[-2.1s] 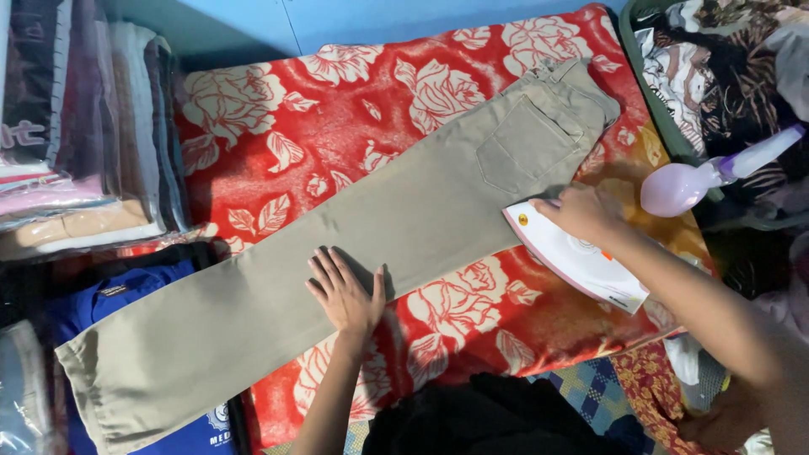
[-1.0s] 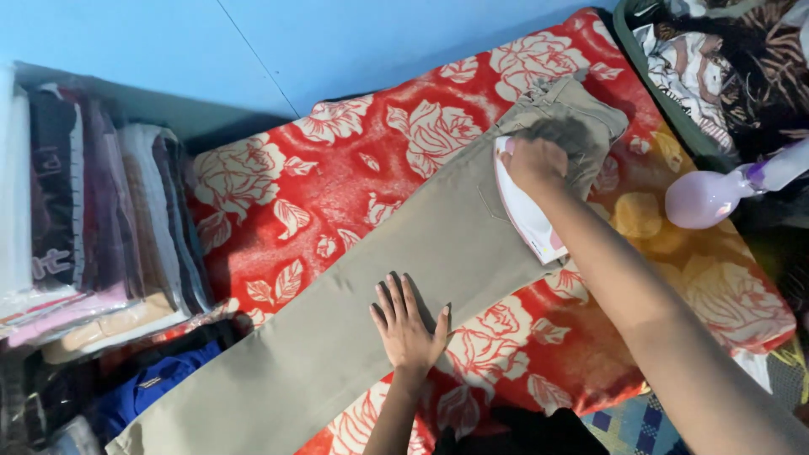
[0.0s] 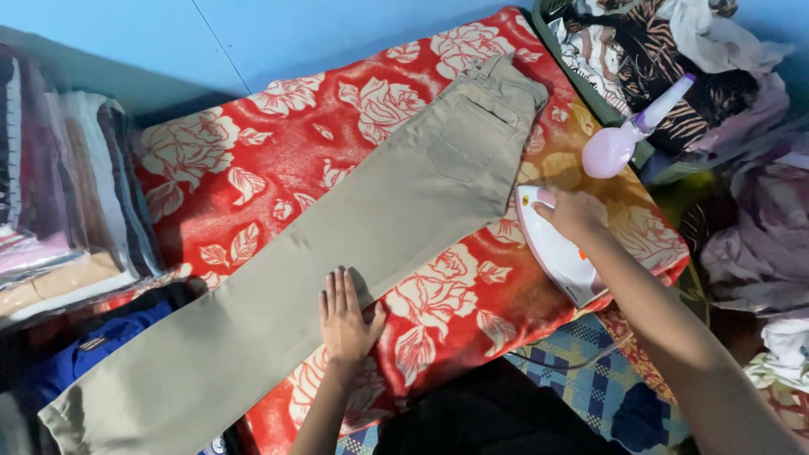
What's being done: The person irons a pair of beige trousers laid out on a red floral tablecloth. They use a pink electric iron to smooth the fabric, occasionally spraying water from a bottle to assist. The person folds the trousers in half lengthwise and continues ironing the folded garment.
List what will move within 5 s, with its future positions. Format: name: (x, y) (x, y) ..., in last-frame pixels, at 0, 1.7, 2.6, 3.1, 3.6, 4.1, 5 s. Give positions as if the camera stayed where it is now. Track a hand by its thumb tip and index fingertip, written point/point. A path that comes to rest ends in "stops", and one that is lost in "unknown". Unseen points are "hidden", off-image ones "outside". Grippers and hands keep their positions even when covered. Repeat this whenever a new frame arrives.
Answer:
beige trousers: (322, 263) (478, 155) (455, 189) (434, 192) (437, 183) stops
pink and white electric iron: (562, 246) (612, 217) stops
lilac spray bottle: (628, 136) (628, 136) (628, 136) (628, 136) (653, 120) (569, 157) (533, 322)
left hand: (382, 306)/(346, 273) (331, 309)/(325, 314) (287, 322)/(274, 338) (292, 354)/(284, 377) (293, 353)/(272, 367) (399, 256)/(358, 240) (298, 372)/(262, 361)
right hand: (534, 204)/(550, 191) outside (392, 343)/(410, 334) (419, 320)/(417, 304) (654, 85)/(675, 70) (541, 118)/(556, 97) (491, 314)/(486, 301)

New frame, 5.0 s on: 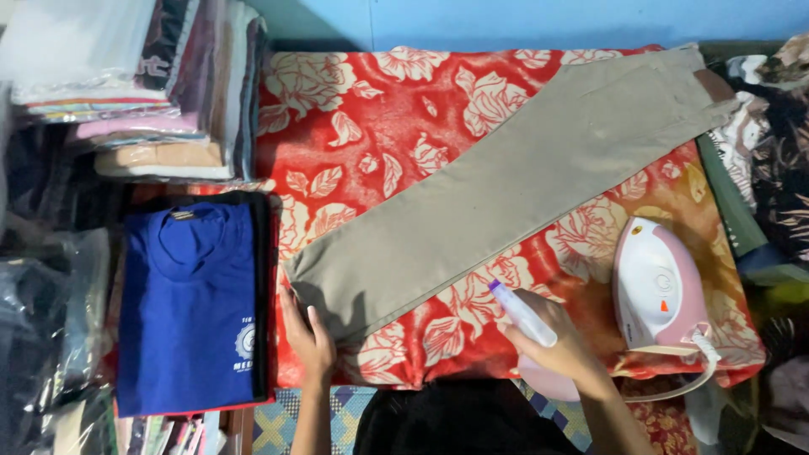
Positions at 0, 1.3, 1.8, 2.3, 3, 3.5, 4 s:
pink and white electric iron: (660, 288) (660, 288) (660, 288) (660, 288) (595, 279) (415, 257) (384, 246)
lilac spray bottle: (541, 348) (614, 313) (658, 242) (723, 178) (709, 185) stops
left hand: (308, 307)/(283, 285) (307, 298)/(286, 285) (320, 297)/(296, 288) (312, 301)/(291, 288) (289, 290)/(282, 285) (297, 283)/(282, 260) (292, 282)/(289, 272)
right hand: (502, 327)/(502, 313) (608, 270)/(609, 273) (682, 195)/(706, 179) (734, 144)/(792, 140) (607, 241)/(612, 253) (385, 236)/(399, 245) (353, 232)/(363, 244)

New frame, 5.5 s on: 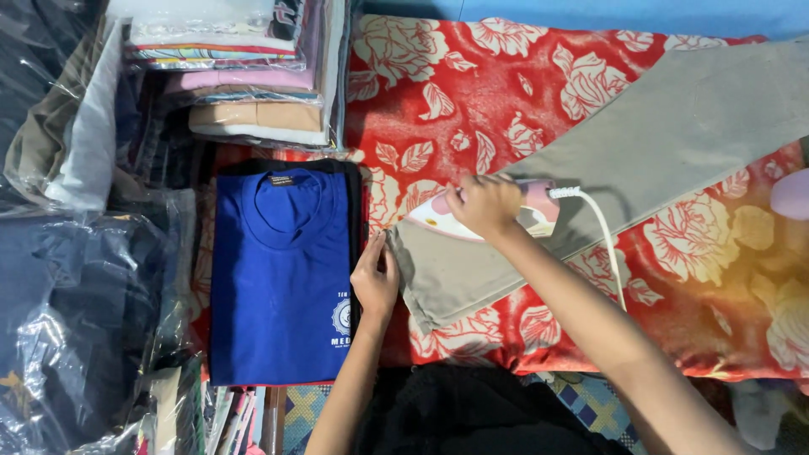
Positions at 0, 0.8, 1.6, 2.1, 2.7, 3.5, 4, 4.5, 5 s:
pink and white electric iron: (487, 211) (492, 213) (505, 237) (497, 239) (506, 228) (493, 250) (451, 276) (445, 264) (442, 251)
right hand: (450, 189)/(468, 197) (455, 206)/(474, 204) (474, 236)/(491, 239) (458, 248)/(466, 243) (467, 236)/(479, 236) (469, 238)/(471, 200) (428, 256)/(423, 234) (416, 247)/(416, 224) (407, 236)/(409, 215)

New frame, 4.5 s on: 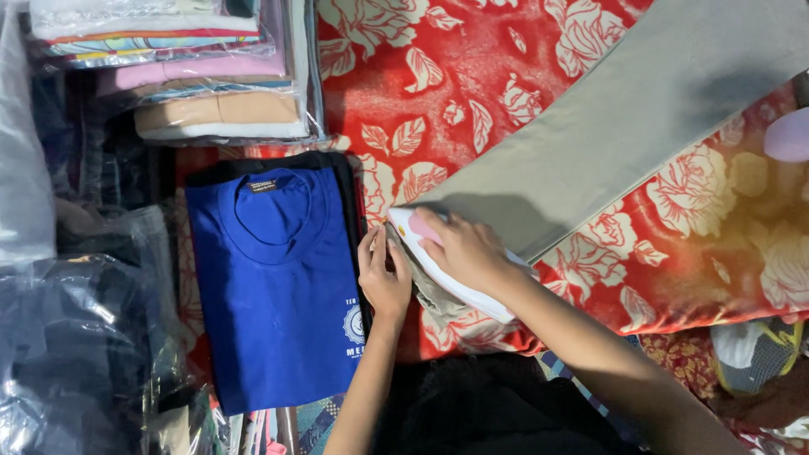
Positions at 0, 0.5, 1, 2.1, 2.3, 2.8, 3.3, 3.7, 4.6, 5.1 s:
pink and white electric iron: (461, 263) (456, 250) (495, 260) (549, 174) (528, 171) (596, 124) (661, 112) (655, 137) (607, 161) (633, 219)
left hand: (389, 242)/(382, 224) (389, 243)/(384, 227) (403, 251)/(387, 227) (428, 240)/(422, 220) (424, 245)/(424, 219) (436, 248)/(428, 223) (444, 249)/(426, 223) (439, 242)/(425, 221) (415, 264)/(379, 261) (402, 249)/(388, 261)
right hand: (424, 243)/(420, 217) (414, 233)/(411, 209) (457, 252)/(450, 230) (506, 179)/(522, 179) (482, 181)/(497, 181) (553, 124)/(569, 123) (629, 99)/(650, 105) (620, 143)/(640, 145) (569, 160)/(583, 163) (603, 211)/(617, 212)

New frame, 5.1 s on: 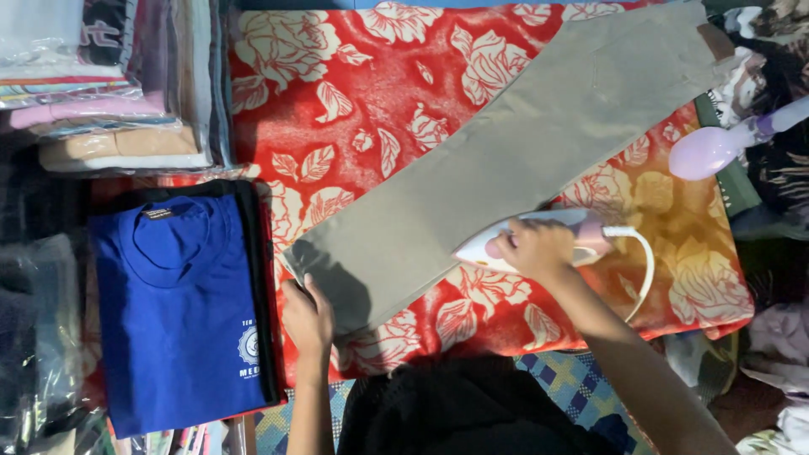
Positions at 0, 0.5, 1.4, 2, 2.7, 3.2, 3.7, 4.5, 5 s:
beige trousers: (496, 167) (421, 216) (405, 227) stops
pink and white electric iron: (533, 240) (615, 266) (465, 148) (437, 159) (390, 183) (366, 187) (434, 179) (450, 205) (438, 167)
left hand: (313, 277)/(304, 289) (170, 320)/(156, 332) (363, 245)/(316, 217) (364, 246)/(308, 224) (341, 246)/(293, 232) (325, 259)/(286, 235) (344, 249)/(321, 222) (346, 247)/(322, 222) (347, 247)/(311, 225)
right hand: (505, 233)/(520, 234) (600, 222)/(618, 240) (436, 148)/(457, 151) (400, 158)/(422, 158) (350, 192)/(368, 188) (315, 195)/(337, 189) (388, 171)/(414, 172) (414, 204)/(433, 204) (402, 165)/(420, 165)

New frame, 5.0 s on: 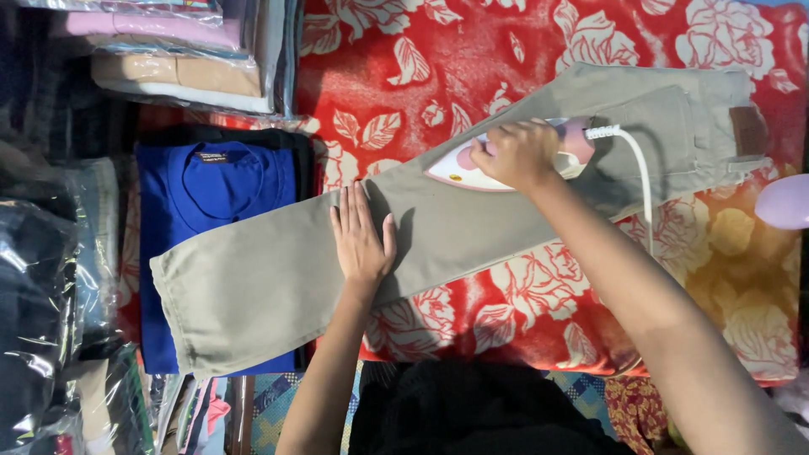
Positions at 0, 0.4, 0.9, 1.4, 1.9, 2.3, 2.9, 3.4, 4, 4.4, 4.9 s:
pink and white electric iron: (512, 155) (488, 164) (439, 173) (500, 158) (476, 161) (446, 175) (526, 172) (631, 222) (632, 224) (643, 202) (596, 173)
left hand: (392, 216)/(360, 183) (388, 217)/(356, 187) (386, 221)/(342, 188) (382, 215)/(339, 188) (382, 213)/(339, 188) (389, 219)/(336, 189) (385, 218)/(341, 188) (383, 216)/(343, 189) (465, 238)/(438, 195) (489, 241)/(457, 193) (496, 243)/(464, 194)
right hand: (473, 144)/(492, 148) (450, 158)/(468, 159) (389, 167)/(410, 167) (454, 159)/(477, 156) (433, 151)/(460, 152) (391, 187)/(414, 177) (477, 149)/(508, 155) (597, 184)/(618, 197) (625, 196)/(645, 171) (622, 180)/(614, 146) (569, 140)/(573, 118)

